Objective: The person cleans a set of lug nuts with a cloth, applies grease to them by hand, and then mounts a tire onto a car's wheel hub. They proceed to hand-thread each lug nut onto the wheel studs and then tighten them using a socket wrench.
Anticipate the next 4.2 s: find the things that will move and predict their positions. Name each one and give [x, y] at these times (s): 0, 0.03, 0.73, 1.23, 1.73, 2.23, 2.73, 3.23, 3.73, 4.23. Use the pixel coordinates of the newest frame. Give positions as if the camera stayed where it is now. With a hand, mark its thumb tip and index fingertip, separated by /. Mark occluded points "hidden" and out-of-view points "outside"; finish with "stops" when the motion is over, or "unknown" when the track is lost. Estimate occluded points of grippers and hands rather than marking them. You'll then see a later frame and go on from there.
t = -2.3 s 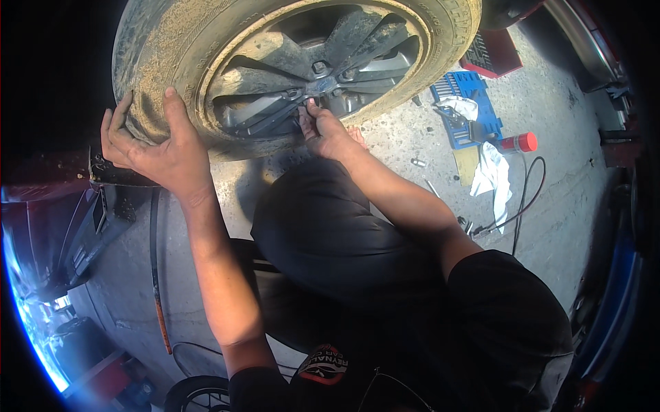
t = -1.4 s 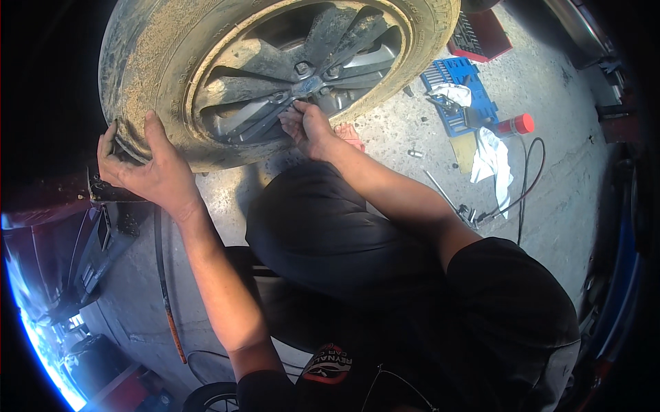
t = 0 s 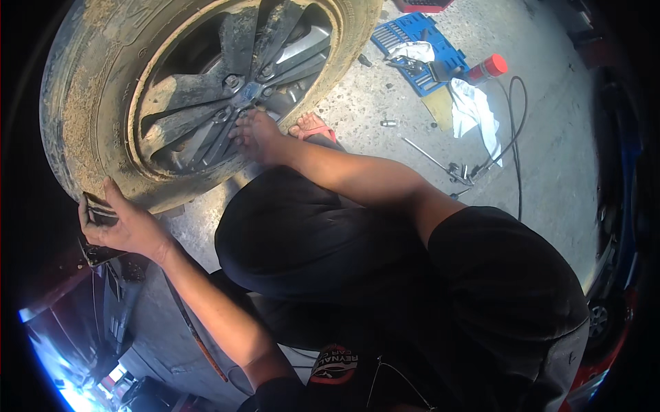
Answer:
ratchet wrench: [417, 67] [417, 67] [417, 67] [417, 67] [410, 66] [439, 137] [458, 155] [398, 117] [424, 126] [424, 126]
lug nut: [254, 107] [251, 108] [242, 115] stops
left hand: [106, 177]/[88, 197] [106, 176]/[88, 197] [86, 198]/[82, 208] [119, 185]/[112, 181] [121, 194]/[112, 188] [137, 168]/[131, 158] [138, 169]/[130, 159] [131, 184]/[120, 175] [127, 195]/[118, 186] [130, 186]/[121, 177]
right hand: [245, 111]/[235, 124] [246, 111]/[236, 125] [263, 118]/[260, 130] [425, 85]/[424, 69] [417, 76]/[413, 68] [422, 113]/[416, 122] [438, 111]/[430, 116] [394, 126]/[394, 116] [379, 129]/[390, 119] [379, 131]/[386, 115]

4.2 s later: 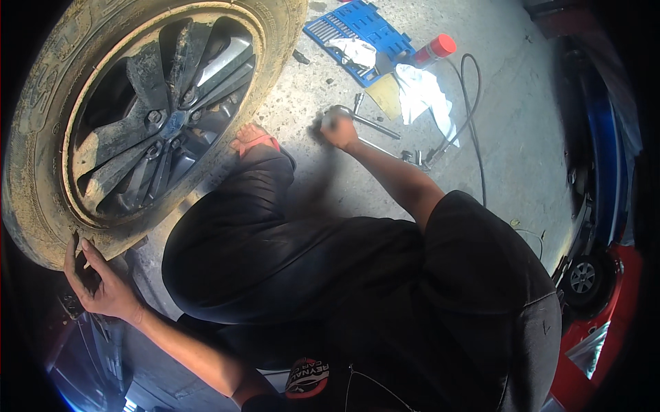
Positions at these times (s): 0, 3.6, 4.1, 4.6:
black socket: hidden [367, 39] [363, 22] [352, 3]
right hand: [323, 129]/[329, 112] [361, 39]/[365, 37] [358, 19]/[366, 21] [359, 6]/[364, 5]

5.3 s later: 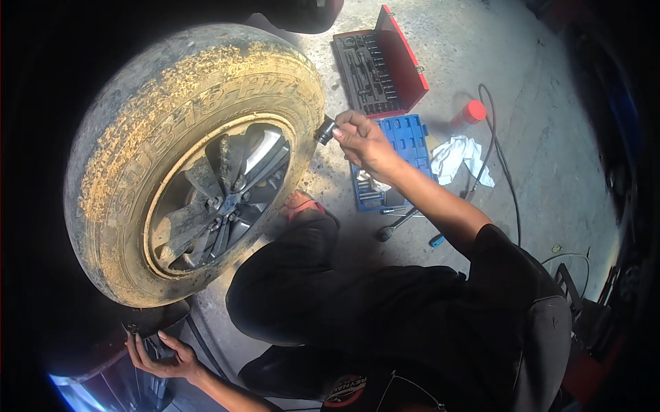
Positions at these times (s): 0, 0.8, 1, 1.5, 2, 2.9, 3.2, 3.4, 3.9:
dark chrome socket: hidden [208, 342] [211, 338] [214, 344] [217, 345] [209, 332] [231, 325] [217, 332] [218, 356]
black socket: [326, 131] [372, 99] [379, 96] [390, 89] [395, 86] [329, 135] [294, 165] [365, 124] hidden
left hand: [154, 331]/[135, 332] [215, 339]/[205, 331] [218, 335]/[209, 328] [219, 339]/[211, 332] [224, 341]/[218, 336] [208, 318]/[204, 313] [232, 312]/[219, 309] [219, 322]/[213, 315] [221, 352]/[213, 344]
right hand: [338, 132]/[339, 129] [394, 68]/[398, 73] [396, 70]/[402, 73] [389, 88]/[403, 87] [392, 85]/[399, 86] [359, 128]/[310, 97] [312, 158]/[292, 147] [365, 121]/[366, 123] [393, 79]/[397, 86]

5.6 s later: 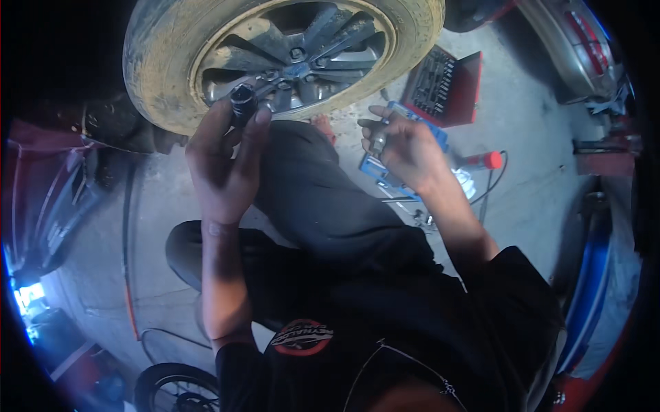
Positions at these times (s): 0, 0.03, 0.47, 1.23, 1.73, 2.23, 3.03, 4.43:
dark chrome socket: [242, 103] [250, 108] [223, 129] [213, 134] [205, 130] [179, 129] [186, 131] [192, 129]
silver socket: [377, 141] [385, 140] [315, 124] [277, 141] [285, 141] [295, 88] [291, 85] [279, 71]
left hand: [274, 112]/[266, 90] [268, 116]/[262, 95] [238, 140]/[229, 110] [212, 147]/[220, 125] [194, 135]/[214, 118] [171, 133]/[185, 124] [178, 137]/[196, 123] [183, 133]/[199, 121]
right hand: [391, 113]/[373, 103] [393, 119]/[378, 107] [310, 138]/[306, 106] [271, 163]/[266, 126] [280, 150]/[279, 133] [291, 95]/[300, 92] [290, 85]/[294, 85] [276, 69]/[278, 73]

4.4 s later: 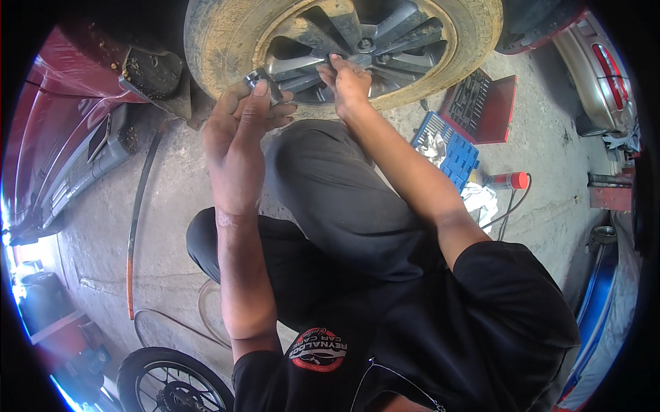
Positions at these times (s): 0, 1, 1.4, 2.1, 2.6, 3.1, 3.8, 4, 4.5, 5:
dark chrome socket: [264, 85] [267, 87] [273, 85] [281, 84] [321, 88] [331, 83] [326, 70] [329, 68] [318, 67] [311, 77]
left hand: [258, 84]/[269, 81] [260, 88]/[274, 84] [267, 84]/[278, 81] [290, 88]/[283, 75] [326, 98]/[323, 76] [336, 76]/[339, 79] [319, 66]/[328, 73] [324, 62]/[332, 67] [312, 62]/[323, 65] [306, 68]/[313, 71]
right hand: [333, 57]/[332, 62] [342, 65]/[324, 70] [345, 65]/[327, 66] [339, 69]/[324, 74] [337, 102]/[335, 84] [341, 83]/[348, 84] [333, 73]/[334, 73] [358, 121]/[357, 124] [437, 226]/[438, 227] [458, 159]/[460, 160]

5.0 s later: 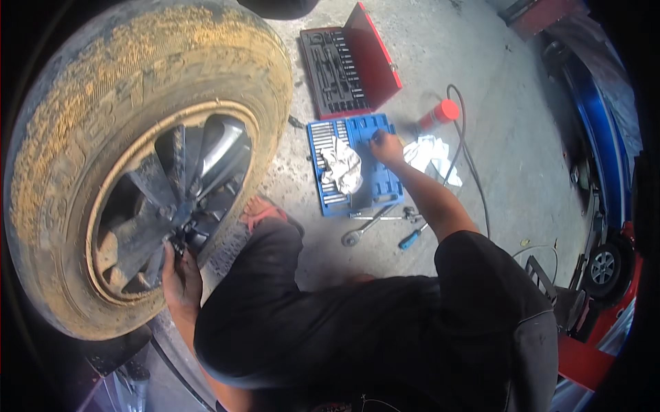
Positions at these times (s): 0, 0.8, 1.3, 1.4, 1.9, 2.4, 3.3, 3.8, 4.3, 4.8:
dark chrome socket: [176, 247] [179, 260] [181, 263] [182, 261] [185, 248] [188, 235] [193, 226] [193, 233] [180, 230] [178, 234]
socket extension bar: hidden hidden hidden hidden [346, 74] [225, 249] [211, 245] [217, 249] [214, 255] [214, 256]
left hand: [166, 246]/[173, 239] [171, 268]/[175, 252] [177, 272]/[174, 260] [176, 269]/[174, 257] [179, 248]/[185, 244] [176, 226]/[182, 221] [183, 224]/[190, 214] [185, 226]/[193, 216] [191, 231]/[196, 219] [191, 234]/[202, 230]
right hand: [372, 141]/[375, 138] [351, 76]/[351, 68] [343, 66]/[344, 65] [346, 70]/[347, 70] [342, 82]/[342, 77] [241, 253]/[226, 242] [214, 257]/[217, 240] [201, 243]/[205, 242] [208, 258]/[213, 253] [203, 256]/[210, 256]

